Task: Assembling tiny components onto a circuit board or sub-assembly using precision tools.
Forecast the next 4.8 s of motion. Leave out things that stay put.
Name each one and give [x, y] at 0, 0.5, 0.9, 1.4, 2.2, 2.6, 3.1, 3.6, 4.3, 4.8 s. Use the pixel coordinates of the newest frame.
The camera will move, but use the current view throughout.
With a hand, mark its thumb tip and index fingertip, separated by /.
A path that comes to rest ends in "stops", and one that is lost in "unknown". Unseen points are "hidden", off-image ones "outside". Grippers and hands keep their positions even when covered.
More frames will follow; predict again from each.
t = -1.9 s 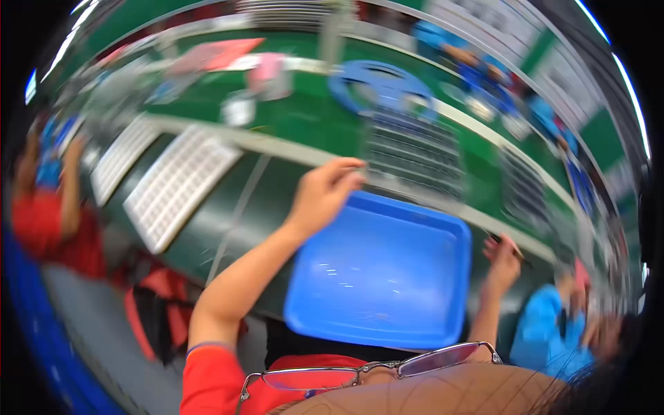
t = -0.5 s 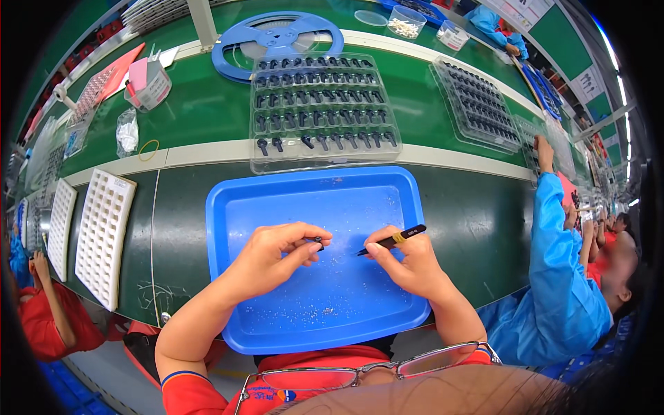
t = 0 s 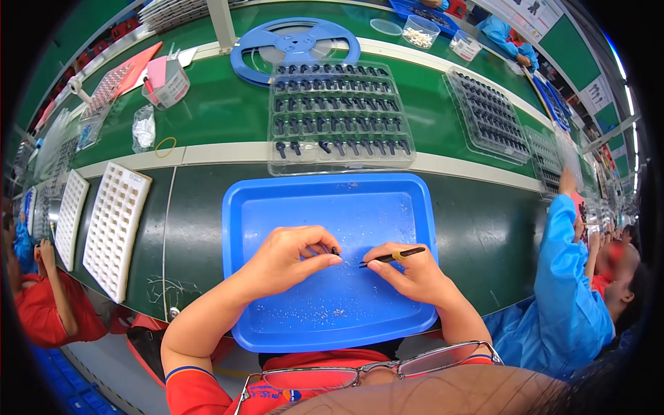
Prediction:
black tweezers with yellow band: [393, 256] [394, 251] [396, 251] [424, 242] [397, 253] [396, 254] [396, 257] [395, 257] [369, 246] [412, 245]
right hand: [372, 266]/[368, 261] [374, 260]/[369, 255] [374, 259]/[369, 254] [398, 245]/[393, 239] [375, 259]/[371, 254] unknown

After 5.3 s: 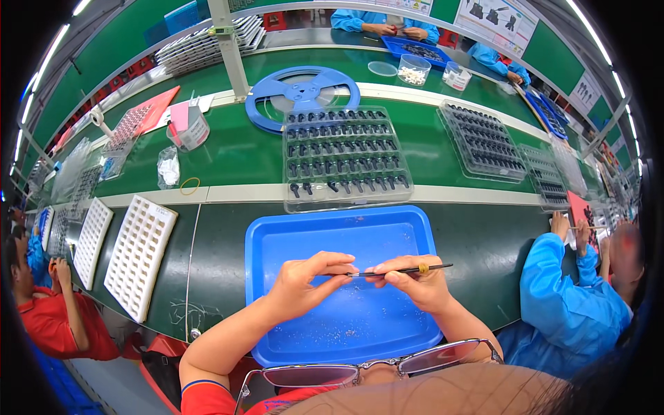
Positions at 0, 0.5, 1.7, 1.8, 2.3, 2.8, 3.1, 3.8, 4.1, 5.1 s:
black tweezers with yellow band: [407, 271] [406, 270] [407, 273] [407, 273] [408, 271] [408, 271] [408, 272] [411, 263] [413, 259] [396, 273]
left hand: [346, 280]/[350, 258] [346, 280]/[350, 261] [346, 282]/[343, 268] [347, 284]/[342, 268] [347, 282]/[343, 265] [347, 282]/[343, 265] [347, 282]/[343, 265] [345, 282]/[350, 277] [342, 279]/[347, 271] [341, 272]/[342, 248]

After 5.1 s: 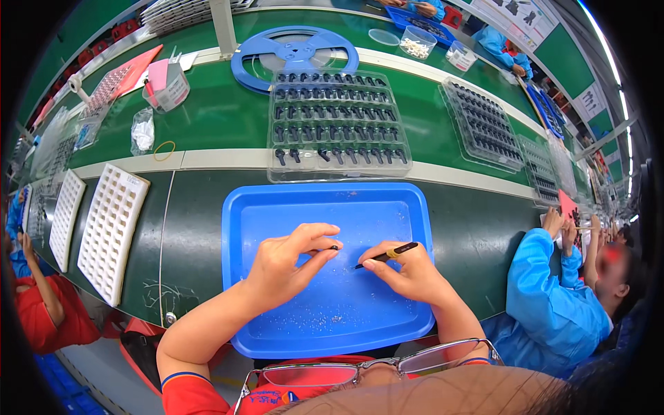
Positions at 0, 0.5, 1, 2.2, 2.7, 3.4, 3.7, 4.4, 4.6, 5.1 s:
black tweezers with yellow band: [388, 255] [390, 253] [388, 254] [387, 258] [408, 257] [406, 257] [405, 257] [406, 261] [408, 262] [402, 234]
small dark earbud shell: [333, 247] [334, 247] [333, 248] hidden [336, 252] [339, 258] [340, 261] [340, 262] [341, 264] [331, 247]

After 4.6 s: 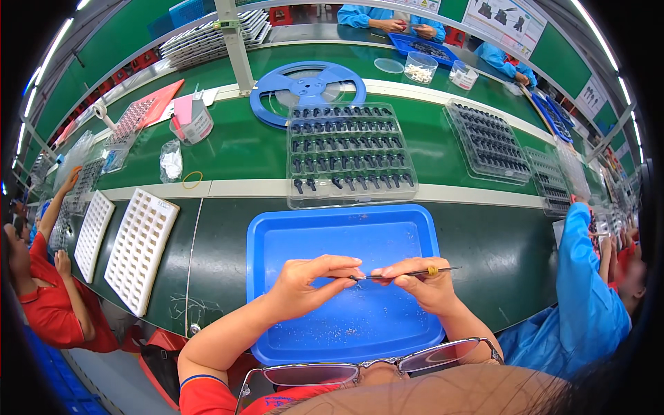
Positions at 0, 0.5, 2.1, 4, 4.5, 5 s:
black tweezers with yellow band: [413, 274] [410, 251] [406, 254] hidden [410, 269] [410, 270]
small dark earbud shell: [353, 278] [344, 264] hidden hidden [352, 274] [352, 276]
left hand: [348, 282]/[357, 261] [343, 267]/[345, 242] unknown
right hand: [393, 280]/[382, 272] [391, 259]/[388, 255] [388, 262]/[384, 258] unknown

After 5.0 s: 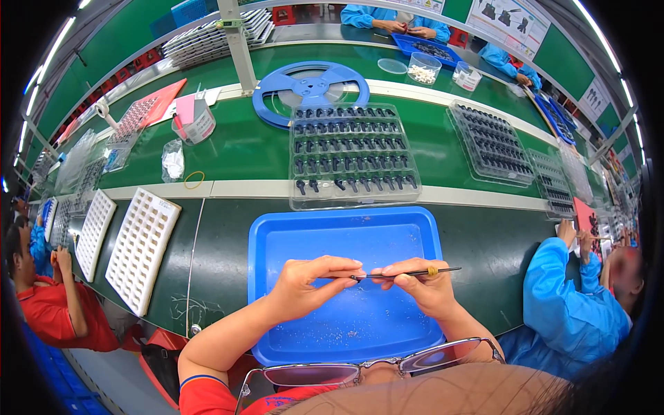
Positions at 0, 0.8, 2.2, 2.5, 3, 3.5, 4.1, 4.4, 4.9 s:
black tweezers with yellow band: [413, 273] [413, 274] [422, 247] [419, 250] [418, 252] [418, 254] [417, 255] [417, 256] [415, 250]
small dark earbud shell: [355, 278] [352, 277] [150, 212] [152, 206] [159, 210] [162, 213] [164, 210] [169, 210] [169, 205]
white slotted tray: [141, 250] [141, 250] [141, 250] [141, 250] [146, 250] [164, 262] [164, 263] [162, 251] [162, 251]
left hand: [349, 283]/[357, 264] [348, 282]/[356, 264] [157, 209]/[146, 197] [156, 205]/[147, 193] [161, 209]/[151, 198] [172, 211]/[163, 202] [171, 211]/[164, 203] [175, 213]/[164, 201] [159, 192]/[147, 177]
right hand: [395, 279]/[383, 272] [395, 280]/[384, 274] [412, 246]/[402, 240] [410, 249]/[400, 243] [407, 253]/[398, 249] [406, 255]/[397, 250] unknown

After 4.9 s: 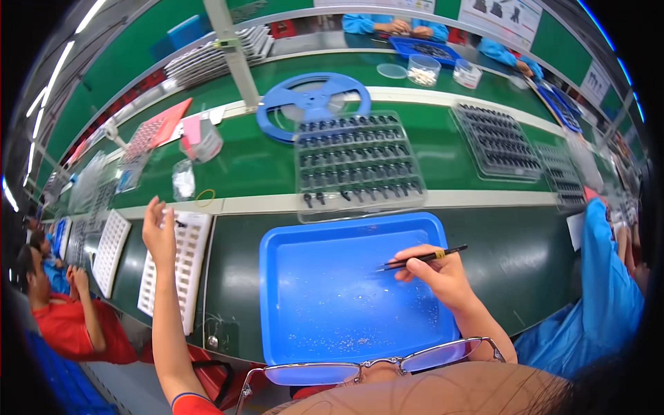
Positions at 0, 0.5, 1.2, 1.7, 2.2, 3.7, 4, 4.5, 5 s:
black tweezers with yellow band: [424, 258] [418, 262] [443, 244] [460, 267] [460, 277] [472, 273] [447, 262] [435, 249] [440, 246]
small dark earbud shell: [320, 197] [324, 201] [323, 220] [274, 278] [266, 277] [270, 279] [261, 270] [342, 265] [346, 275]
blue plastic tray: [358, 296] [358, 296] [358, 296] [352, 297] [349, 309] [365, 304] [348, 288] [361, 296] [361, 296]
left hand: [174, 209]/[161, 195] [309, 202]/[322, 196] [319, 229]/[318, 223] [265, 283]/[262, 279] [266, 277]/[263, 274] [274, 280]/[273, 276] [268, 258]/[271, 252] [328, 273]/[332, 259] [343, 281]/[348, 273]
right hand: [411, 261]/[401, 256] [402, 267]/[395, 257] [421, 249]/[415, 239] [448, 265]/[437, 257] [456, 268]/[444, 260] [454, 268]/[444, 261] [433, 261]/[425, 253] [406, 255]/[405, 243] [416, 253]/[415, 251]

